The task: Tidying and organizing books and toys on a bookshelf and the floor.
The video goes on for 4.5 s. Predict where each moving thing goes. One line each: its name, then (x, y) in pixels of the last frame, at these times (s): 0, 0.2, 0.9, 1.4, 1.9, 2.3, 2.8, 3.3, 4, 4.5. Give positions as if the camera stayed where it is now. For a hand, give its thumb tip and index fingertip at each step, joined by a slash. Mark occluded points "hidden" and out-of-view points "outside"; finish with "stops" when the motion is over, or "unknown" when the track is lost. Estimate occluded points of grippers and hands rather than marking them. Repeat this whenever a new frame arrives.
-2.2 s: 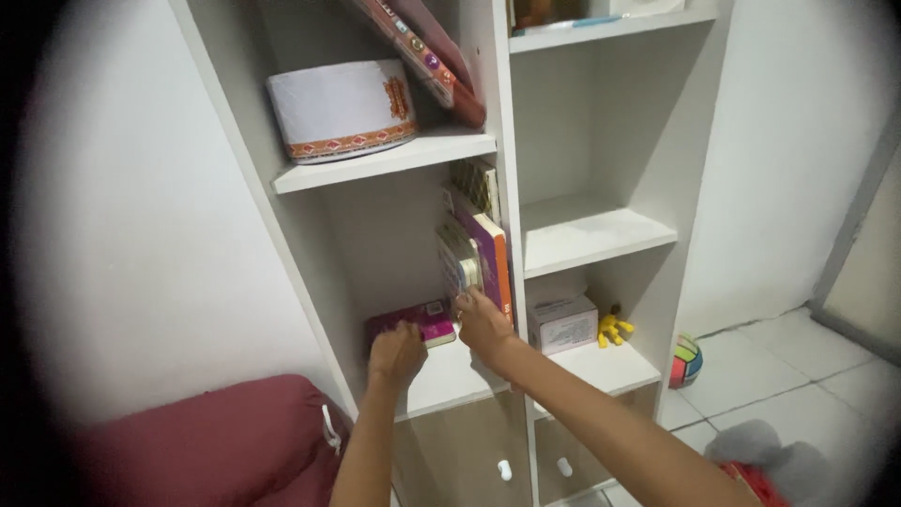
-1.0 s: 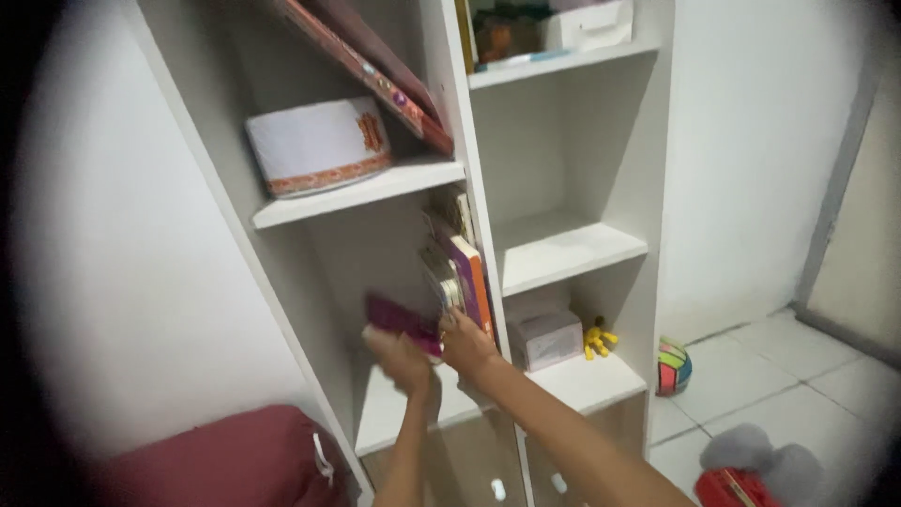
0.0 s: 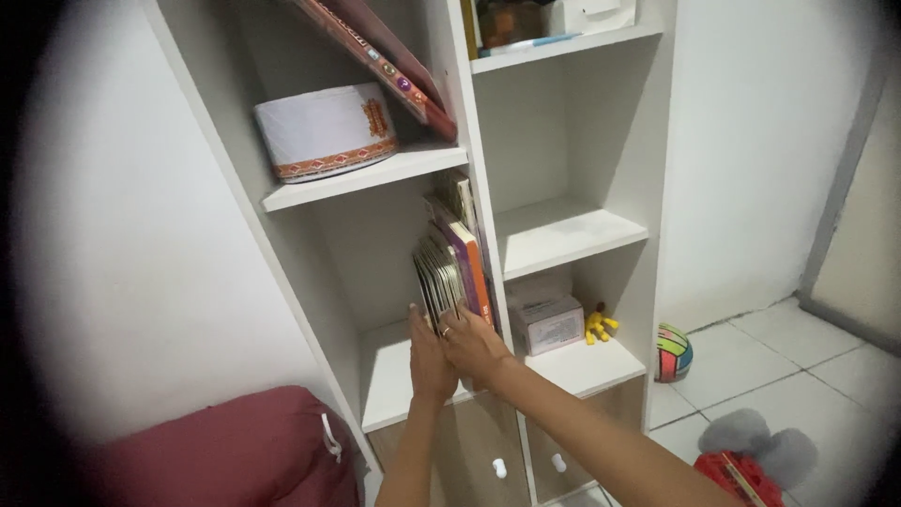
small magenta board book: (427, 282) (426, 282) (464, 325) stops
small pale green board book: (445, 276) (445, 276) (484, 330) stops
left hand: (462, 343)/(414, 305) (462, 350)/(416, 305) (436, 329)/(411, 288) (348, 377)/(349, 330) outside/(65, 485) outside outside outside outside outside
right hand: (476, 385)/(458, 338) (475, 385)/(458, 338) (450, 355)/(437, 323) (385, 375)/(371, 350) outside/(86, 474) outside outside outside outside outside

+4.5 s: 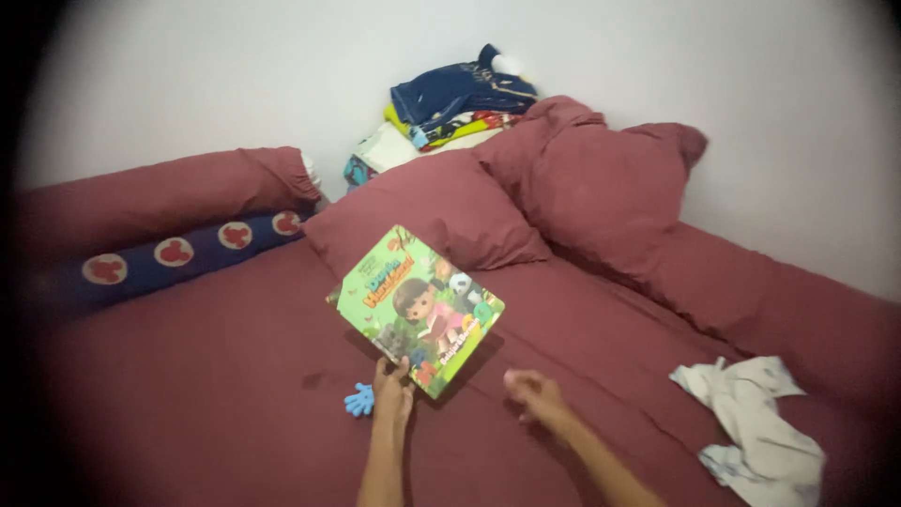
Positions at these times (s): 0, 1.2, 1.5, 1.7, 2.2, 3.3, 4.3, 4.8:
left hand: (406, 360)/(395, 353) outside outside outside outside outside outside outside
right hand: (507, 376)/(511, 374) outside unknown

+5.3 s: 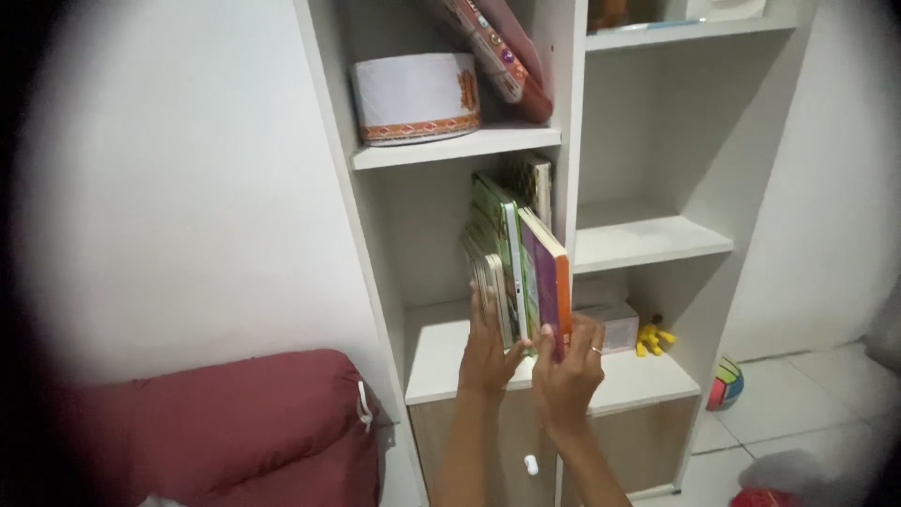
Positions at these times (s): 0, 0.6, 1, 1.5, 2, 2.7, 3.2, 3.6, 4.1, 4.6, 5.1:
small magenta board book: (479, 272) (476, 275) (480, 280) (478, 275) (446, 313) (446, 313) (446, 313) (446, 313) (446, 317) (483, 268) (480, 271)
small pale green board book: (494, 279) (503, 271) (501, 274) (493, 270) (474, 271) (471, 278) (492, 271) (491, 273) (489, 272) (490, 268) (491, 278)
purple book with orange spine: (545, 279) (630, 349) (629, 337) (616, 328) (612, 312) (516, 268) (517, 261) (517, 280) stops
left hand: (537, 345)/(497, 286) (538, 350)/(525, 295) (521, 326)/(523, 296) (509, 358)/(514, 308) (513, 332)/(510, 298) (498, 334)/(506, 318) (526, 358)/(484, 298) (529, 359)/(495, 295) (445, 316)/(428, 342) (496, 312)/(479, 287) (494, 336)/(497, 300)
right hand: (547, 327)/(564, 320) (660, 442)/(674, 421) (664, 415)/(697, 418) (673, 394)/(699, 397) (670, 367)/(694, 366) (530, 320)/(544, 310) (503, 307)/(542, 285) (497, 343)/(489, 300) (498, 341)/(496, 303) (495, 351)/(491, 310) (479, 333)/(474, 291)

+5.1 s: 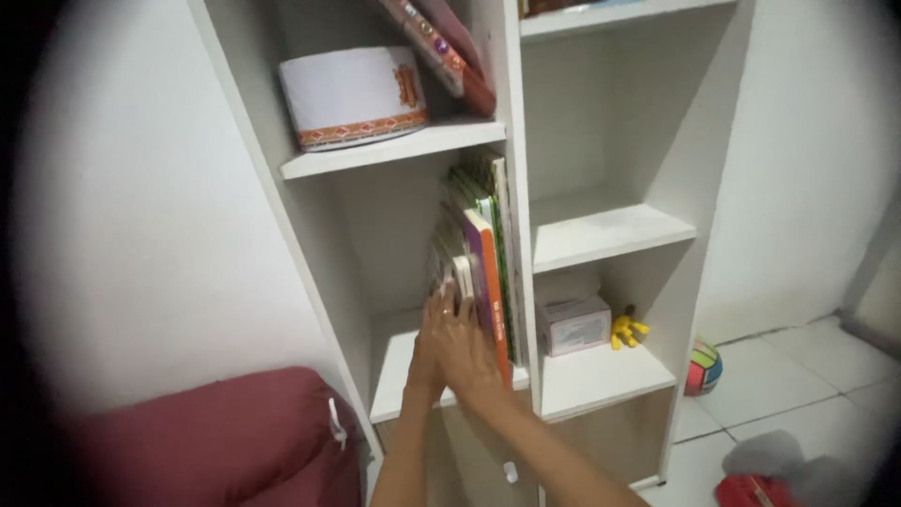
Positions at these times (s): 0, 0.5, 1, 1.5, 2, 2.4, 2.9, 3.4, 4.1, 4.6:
small magenta board book: (439, 268) (441, 261) (449, 300) stops
small pale green board book: (459, 273) (460, 290) (460, 290) (460, 290) (460, 290) (460, 290) (460, 290) (460, 290) (460, 290) (443, 305)
red toy train: (756, 491) (756, 491) (756, 491) (756, 491) (756, 491) (756, 491) outside outside (508, 334) (337, 339)
left hand: (466, 334)/(467, 297) (477, 323)/(429, 282) (484, 338)/(448, 308) (640, 363)/(654, 332) (799, 457)/(810, 428) outside outside (838, 506)/(756, 438) (557, 456)/(444, 348) (397, 396)/(327, 368)
right hand: (449, 332)/(441, 288) (453, 381)/(447, 329) (489, 378)/(473, 343) (654, 367)/(657, 328) (785, 486)/(827, 434) outside outside outside (480, 494)/(574, 380) (440, 334)/(451, 303)

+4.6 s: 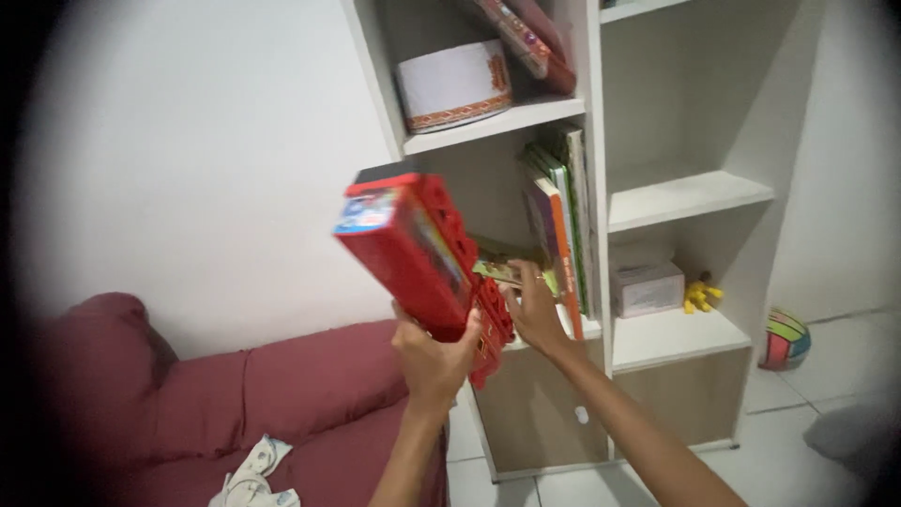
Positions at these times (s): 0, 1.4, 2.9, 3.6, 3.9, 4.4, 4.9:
small pale green board book: (504, 268) (523, 248) (527, 256) stops
red toy train: (429, 270) (443, 247) (434, 229) (438, 225) (454, 217) (455, 213) (462, 211)
left hand: (471, 310)/(423, 289) (477, 281)/(426, 273) (478, 280)/(422, 270) (477, 277)/(429, 265) (482, 261)/(435, 245) (470, 254)/(458, 257) (480, 261)/(437, 251)
right hand: (501, 285)/(512, 262) (527, 292)/(513, 248) (507, 296)/(502, 275) (518, 302)/(523, 294) (514, 291)/(523, 294) (511, 287)/(516, 296) (498, 292)/(508, 304)

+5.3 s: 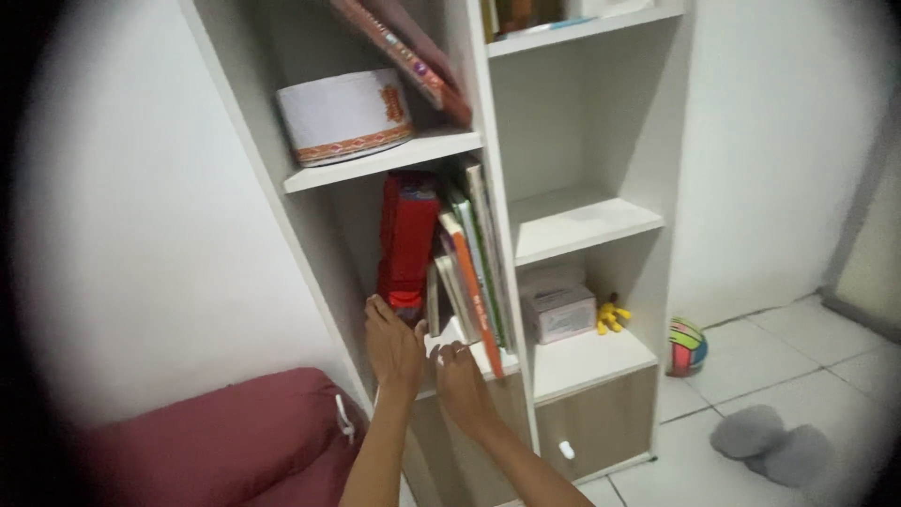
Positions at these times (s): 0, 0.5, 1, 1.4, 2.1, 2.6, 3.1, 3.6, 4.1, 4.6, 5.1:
left hand: (422, 320)/(371, 297) (531, 364)/(528, 346) (646, 397)/(667, 366) (698, 425)/(728, 390) (498, 385)/(501, 361) (277, 432)/(266, 403) outside/(58, 505) outside outside/(119, 473) (394, 356)/(393, 323) (688, 320)/(702, 300)
right hand: (447, 363)/(441, 355) (513, 375)/(515, 362) (662, 362)/(660, 328) (725, 386)/(727, 358) (510, 341)/(508, 314) (277, 406)/(270, 378) outside/(64, 467) outside (179, 450)/(142, 429) (425, 323)/(406, 291) (754, 295)/(735, 256)

